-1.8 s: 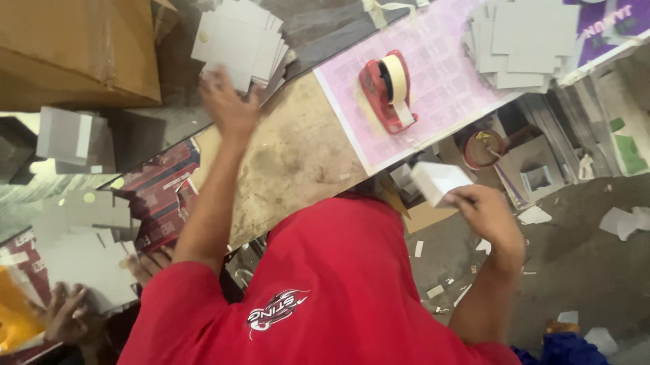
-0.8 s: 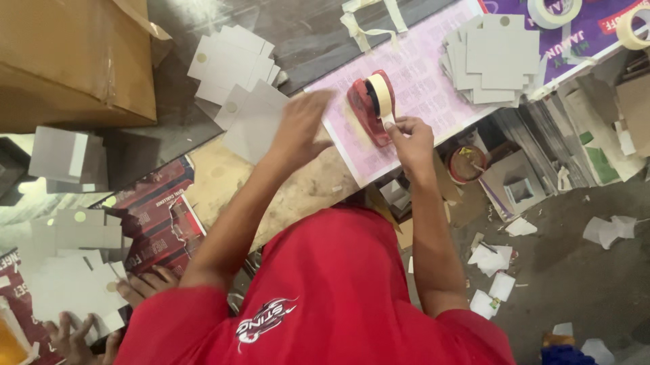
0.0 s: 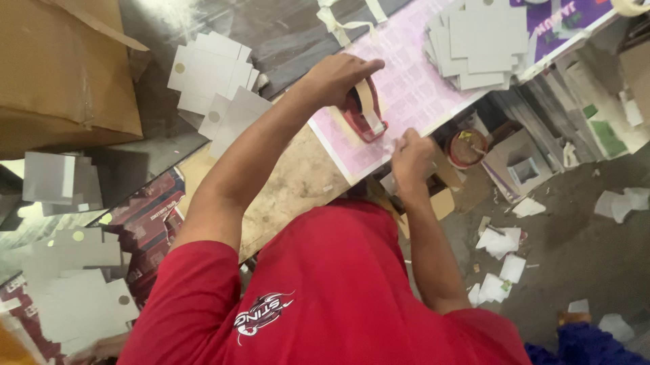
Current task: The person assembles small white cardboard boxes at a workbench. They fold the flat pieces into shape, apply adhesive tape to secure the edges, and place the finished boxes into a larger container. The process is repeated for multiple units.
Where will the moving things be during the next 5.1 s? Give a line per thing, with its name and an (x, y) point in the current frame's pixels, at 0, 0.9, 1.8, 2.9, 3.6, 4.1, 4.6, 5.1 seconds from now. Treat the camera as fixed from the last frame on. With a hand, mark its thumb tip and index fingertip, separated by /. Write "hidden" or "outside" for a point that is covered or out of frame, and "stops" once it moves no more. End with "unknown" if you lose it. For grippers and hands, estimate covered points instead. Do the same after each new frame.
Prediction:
white cardboard box blank: (236, 122) (236, 122) (250, 128) (280, 169) (277, 185) (285, 164) (285, 167) (280, 171)
short strip of tape: (397, 144) hidden hidden (276, 140) (277, 133) (284, 134) (291, 135) (293, 139)
short strip of tape: hidden (380, 128) (375, 192) hidden hidden hidden hidden hidden
left hand: (350, 111)/(387, 61) (342, 106)/(384, 60) (238, 125)/(204, 112) (261, 169)/(259, 171) (274, 159)/(274, 155) (268, 166)/(256, 140) (271, 179)/(274, 161) (270, 169)/(262, 149)
right hand: (394, 140)/(404, 143) (378, 135)/(377, 137) (372, 196)/(381, 191) (309, 165)/(281, 136) (288, 153)/(274, 119) (302, 159)/(290, 131) (309, 164)/(293, 137) (302, 153)/(295, 129)

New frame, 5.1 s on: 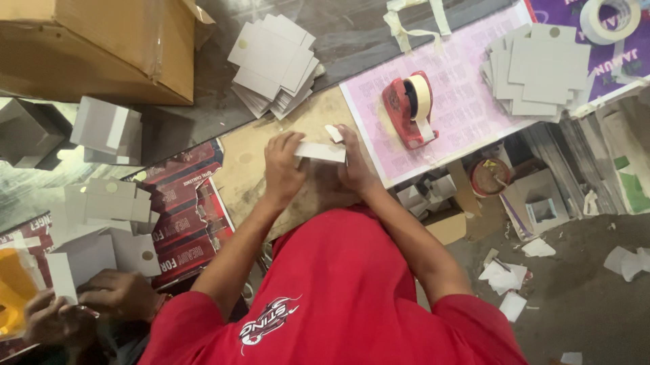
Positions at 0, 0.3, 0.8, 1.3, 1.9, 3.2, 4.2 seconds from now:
short strip of tape: (333, 133) (332, 121) (329, 123) (328, 123) (343, 127) (341, 143) (340, 147)
left hand: (305, 158)/(302, 137) (329, 155)/(333, 131) (328, 164)/(331, 135) (328, 163)/(333, 135) (331, 161)/(332, 135) (335, 161)/(334, 138) (336, 164)/(335, 139)
right hand: (338, 148)/(338, 123) (328, 141)/(335, 108) (314, 146)/(335, 110) (314, 151)/(335, 109) (330, 152)/(343, 116) (338, 153)/(347, 152) (331, 152)/(326, 143)

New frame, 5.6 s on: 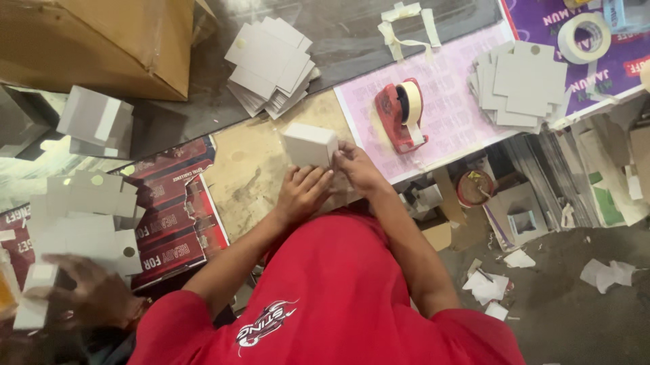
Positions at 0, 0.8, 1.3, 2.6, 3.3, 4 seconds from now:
white cardboard box blank: (310, 147) (337, 160) (340, 157) (337, 157) (338, 151) (325, 139)
short strip of tape: hidden (335, 139) (328, 141) (336, 160) hidden hidden
left hand: (333, 189)/(331, 171) (329, 177)/(333, 145) (328, 178)/(335, 148) (326, 179)/(330, 155) (329, 178)/(332, 155) (357, 151)/(366, 102)
right hand: (332, 149)/(325, 144) (331, 161)/(323, 147) (328, 162)/(316, 151) (326, 169)/(334, 160) (334, 166)/(327, 160) (417, 130)/(414, 138)

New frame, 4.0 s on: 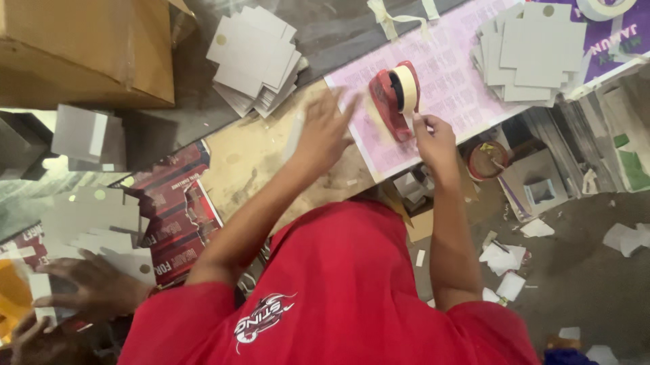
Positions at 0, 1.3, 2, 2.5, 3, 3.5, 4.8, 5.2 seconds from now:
white cardboard box blank: (297, 137) (297, 137) (297, 137) (297, 137) (297, 137) (325, 163) (329, 158) (335, 159)
short strip of tape: (417, 118) (447, 118) (431, 122) (489, 154) (469, 169) (334, 111) (334, 116) (350, 122)
short strip of tape: hidden hidden (412, 119) (457, 161) (427, 182) hidden (320, 117) (337, 151)
left hand: (355, 141)/(360, 90) (385, 106)/(420, 64) (387, 107)/(423, 64) (392, 103)/(429, 58) (285, 135)/(328, 135) (309, 149)/(316, 138) (332, 166)/(315, 143) (330, 166)/(314, 146)
right hand: (418, 113)/(416, 120) (428, 132)/(428, 125) (413, 125)/(420, 135) (454, 159)/(466, 160) (427, 185)/(443, 178) (328, 149)/(329, 110) (322, 165)/(328, 118) (344, 151)/(345, 152)

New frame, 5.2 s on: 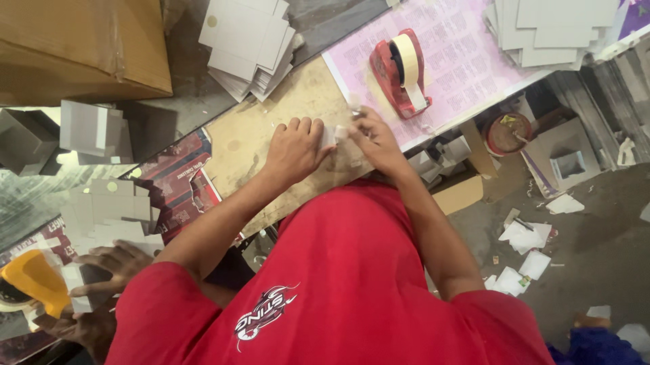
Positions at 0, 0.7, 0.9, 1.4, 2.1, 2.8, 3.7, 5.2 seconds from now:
white cardboard box blank: (325, 142) (323, 140) (323, 139) (326, 140) (325, 139) (306, 134) (322, 153) (326, 154)
short strip of tape: (353, 101) (337, 110) (333, 110) (325, 112) (325, 106) (325, 101) (326, 117) (344, 147)
left hand: (333, 148)/(316, 128) (334, 148)/(319, 131) (335, 148)/(319, 130) (336, 147)/(321, 126) (334, 144)/(316, 130) (334, 163)/(316, 140) (334, 166)/(322, 138) (336, 162)/(326, 140)
right hand: (349, 132)/(350, 133) (329, 136)/(344, 134) (328, 135)/(328, 126) (329, 127)/(319, 122) (333, 124)/(331, 120) (335, 131)/(333, 133) (328, 144)/(326, 141) (342, 151)/(345, 120)

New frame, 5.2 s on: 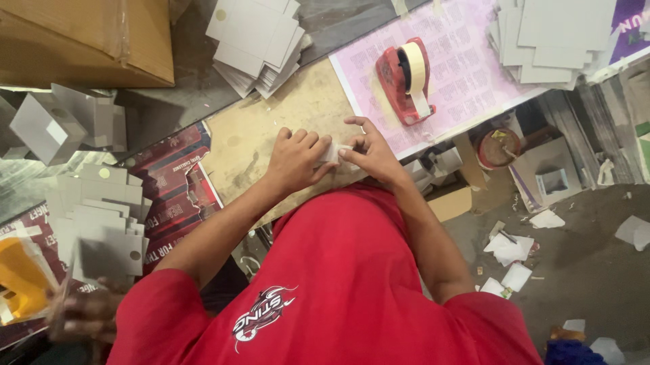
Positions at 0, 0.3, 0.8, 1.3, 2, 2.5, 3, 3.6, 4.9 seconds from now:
white cardboard box blank: (327, 155) (327, 157) (327, 157) (327, 156) (469, 166) hidden hidden hidden hidden
white cardboard box blank: (249, 28) (249, 28) (249, 28) (249, 28) (247, 24) (258, 35) (356, 136) (354, 125) (327, 134)
left hand: (335, 164)/(327, 141) (334, 165)/(328, 141) (337, 168)/(328, 142) (337, 169)/(327, 143) (265, 72)/(215, 28) (269, 92)/(240, 61) (346, 169)/(305, 116) (326, 142)/(310, 115) (304, 128)/(302, 112)
right hand: (341, 153)/(346, 123) (338, 154)/(341, 127) (333, 154)/(328, 149) (334, 150)/(329, 152) (461, 193)/(471, 174) (401, 167)/(407, 143) (378, 141)/(365, 126) (376, 141)/(377, 100) (348, 125)/(345, 106)

